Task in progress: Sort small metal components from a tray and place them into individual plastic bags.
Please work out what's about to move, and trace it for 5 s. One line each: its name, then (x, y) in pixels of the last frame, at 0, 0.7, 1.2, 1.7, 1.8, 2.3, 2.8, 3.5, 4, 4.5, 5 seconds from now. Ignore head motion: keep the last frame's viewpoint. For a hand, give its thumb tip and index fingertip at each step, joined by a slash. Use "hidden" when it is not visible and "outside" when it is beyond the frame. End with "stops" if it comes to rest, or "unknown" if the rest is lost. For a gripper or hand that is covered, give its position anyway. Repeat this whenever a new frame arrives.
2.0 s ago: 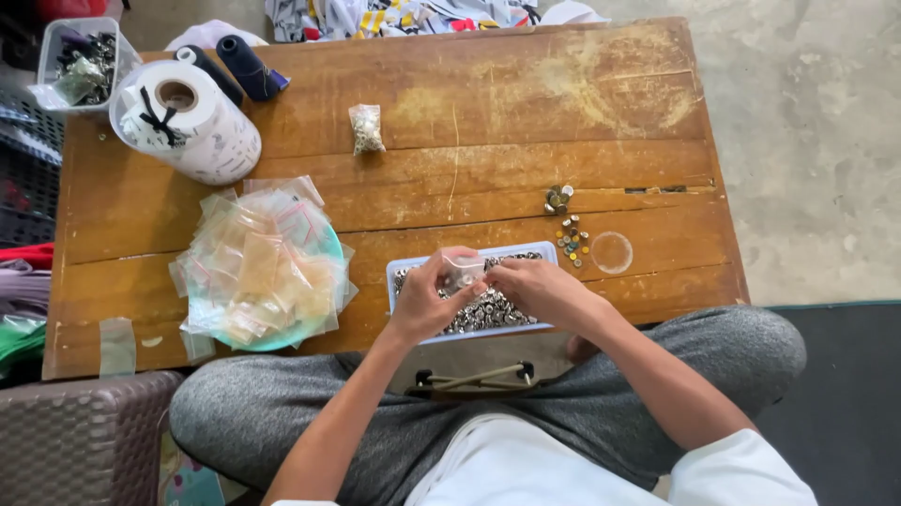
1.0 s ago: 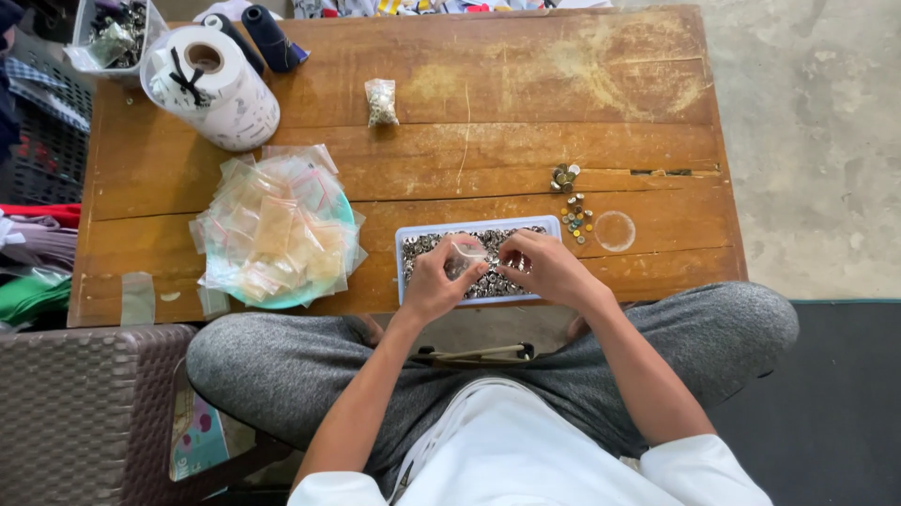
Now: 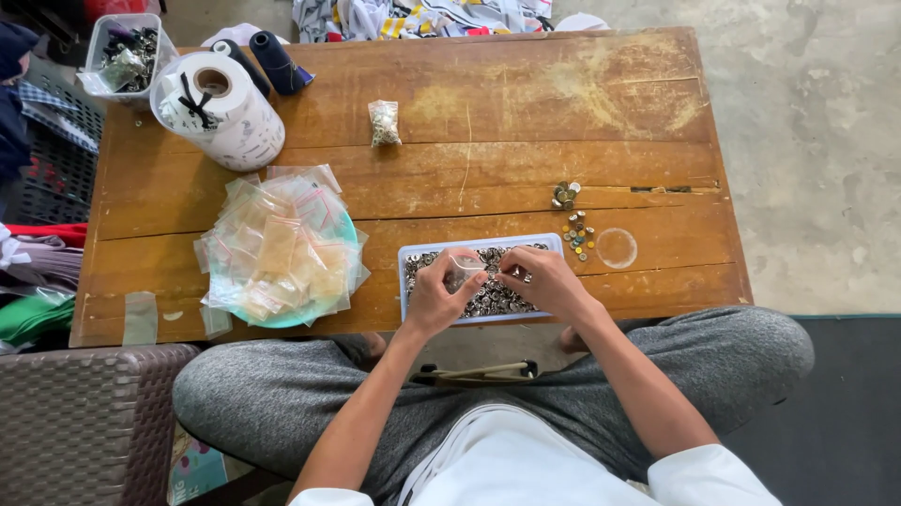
small clear zip bag: (465, 270) (464, 274) (468, 275) (466, 275) (465, 276) (466, 277) (473, 286) (477, 284) (480, 286) (483, 286) (480, 278)
left hand: (487, 276)/(478, 262) (487, 281)/(478, 267) (491, 282)/(483, 265) (492, 281)/(483, 265) (489, 280)/(482, 265) (489, 281)/(482, 270) (492, 286)/(491, 273) (490, 283)/(489, 271) (495, 288)/(491, 277) (497, 285)/(497, 277) (492, 275)/(495, 265)
right hand: (501, 279)/(505, 271) (500, 277)/(502, 276) (503, 281)/(500, 280) (493, 283)/(491, 280) (495, 285)/(488, 284) (495, 280)/(486, 269) (494, 278)/(492, 270) (493, 276)/(492, 268) (500, 279)/(492, 268) (504, 284)/(490, 268) (496, 270)/(491, 255)

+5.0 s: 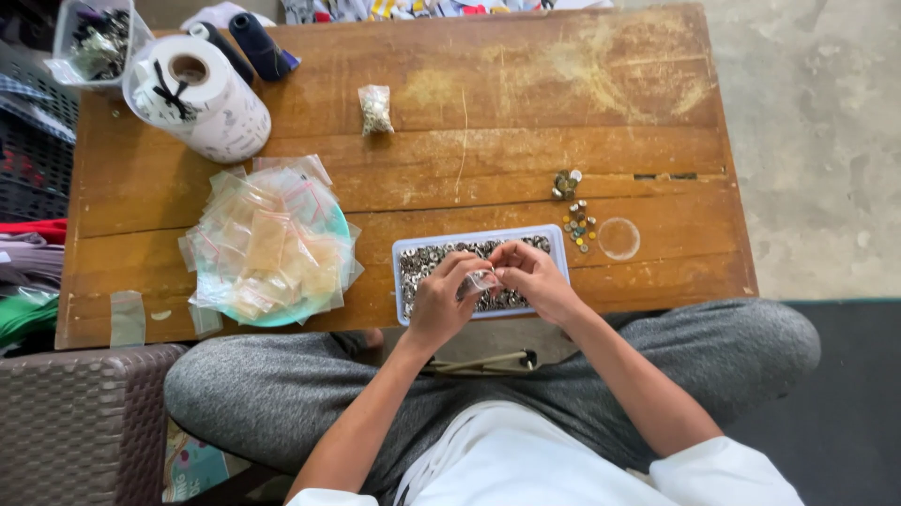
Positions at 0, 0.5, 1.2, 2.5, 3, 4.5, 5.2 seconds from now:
small clear zip bag: (477, 282) (478, 281) (475, 284) (458, 272) (464, 275) (469, 280) (460, 276)
left hand: (490, 280)/(493, 270) (482, 278)/(488, 267) (502, 292)/(488, 264) (482, 281)/(469, 259) (493, 286)/(474, 263) stops

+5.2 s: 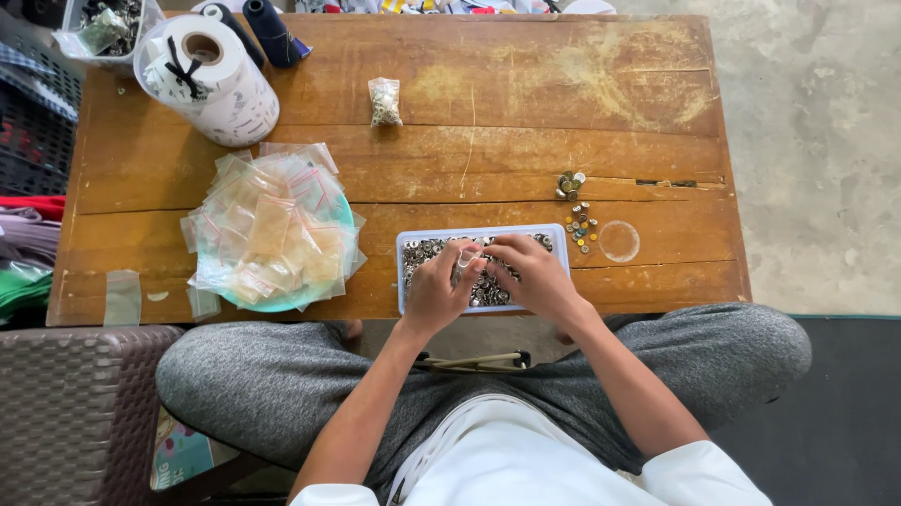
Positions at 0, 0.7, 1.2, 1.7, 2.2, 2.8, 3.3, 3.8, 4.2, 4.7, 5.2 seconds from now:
small clear zip bag: (466, 263) (463, 265) (464, 266) (464, 265) (464, 265) (468, 264) (478, 277) (476, 276) (475, 273) (468, 270) (468, 272)
left hand: (484, 264)/(480, 255) (483, 263)/(477, 255) (488, 267)/(478, 257) (486, 267)/(476, 256) (487, 265)/(477, 256) (494, 272)/(479, 257) (495, 281)/(494, 268) (492, 277)/(490, 263) (496, 281)/(485, 257) stops
right hand: (489, 264)/(485, 252) (500, 264)/(491, 261) (490, 269)/(503, 269) (499, 266)/(507, 267) (503, 261)/(498, 260) (501, 266)/(495, 256) (497, 271)/(494, 263) (497, 265)/(497, 256) (497, 267)/(494, 261) (491, 281)/(480, 251) (489, 260)/(492, 262)

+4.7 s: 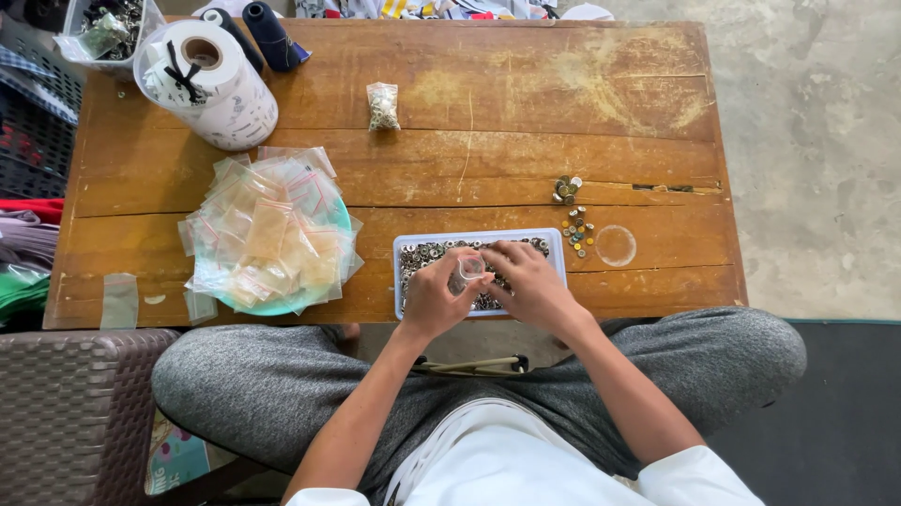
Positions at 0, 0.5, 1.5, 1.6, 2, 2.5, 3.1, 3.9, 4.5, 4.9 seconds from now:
right hand: (491, 284)/(480, 255) (489, 264)/(491, 265) (480, 268)/(472, 259) (483, 267)/(472, 262) (481, 269)/(484, 264) (486, 271)/(484, 263) (497, 262)/(483, 256) (499, 256)/(492, 236) (483, 262)/(475, 257) (484, 282)/(483, 268)

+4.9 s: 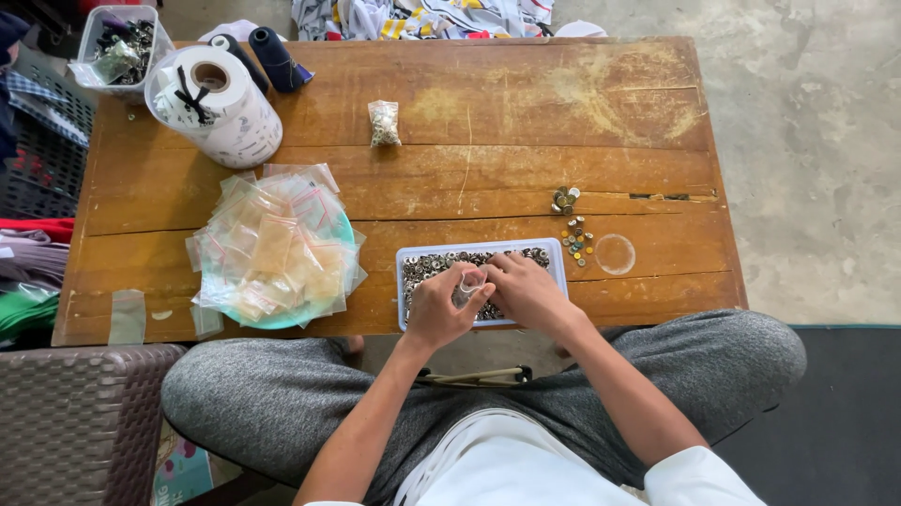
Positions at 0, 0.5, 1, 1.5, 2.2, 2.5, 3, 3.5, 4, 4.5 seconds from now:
right hand: (487, 292)/(485, 278) (506, 276)/(485, 266) (505, 267)/(499, 256) (471, 292)/(459, 264) (494, 288)/(494, 285) (492, 284)/(499, 278) (499, 279)/(496, 272) (497, 270)/(493, 267) (507, 258)/(497, 248) (490, 281)/(495, 275)

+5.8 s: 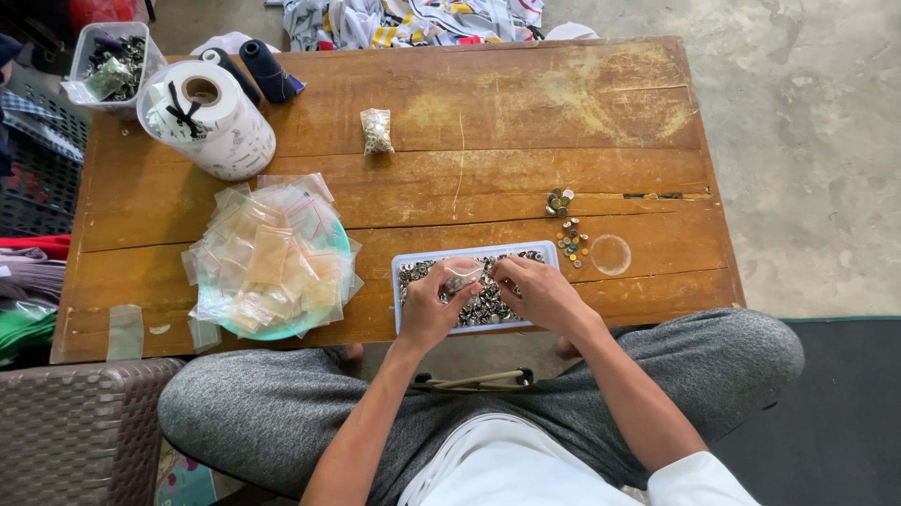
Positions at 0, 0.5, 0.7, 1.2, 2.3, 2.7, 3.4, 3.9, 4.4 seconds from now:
small clear zip bag: (459, 275) (468, 289) (469, 295) (465, 289) (475, 294) (474, 296) (461, 291) stops
left hand: (483, 285)/(467, 269) (495, 301)/(479, 280) (500, 302)/(483, 283) (487, 293)/(480, 281) (496, 301)/(483, 284) (496, 303)/(482, 285) (487, 292)/(474, 282) stops
right hand: (502, 288)/(499, 282) (495, 283)/(490, 278) (481, 287)/(475, 287) (493, 293)/(489, 286) (501, 281)/(485, 280) (496, 287)/(478, 279) (500, 301)/(495, 294) (496, 281)/(492, 274) (497, 278)/(494, 276)

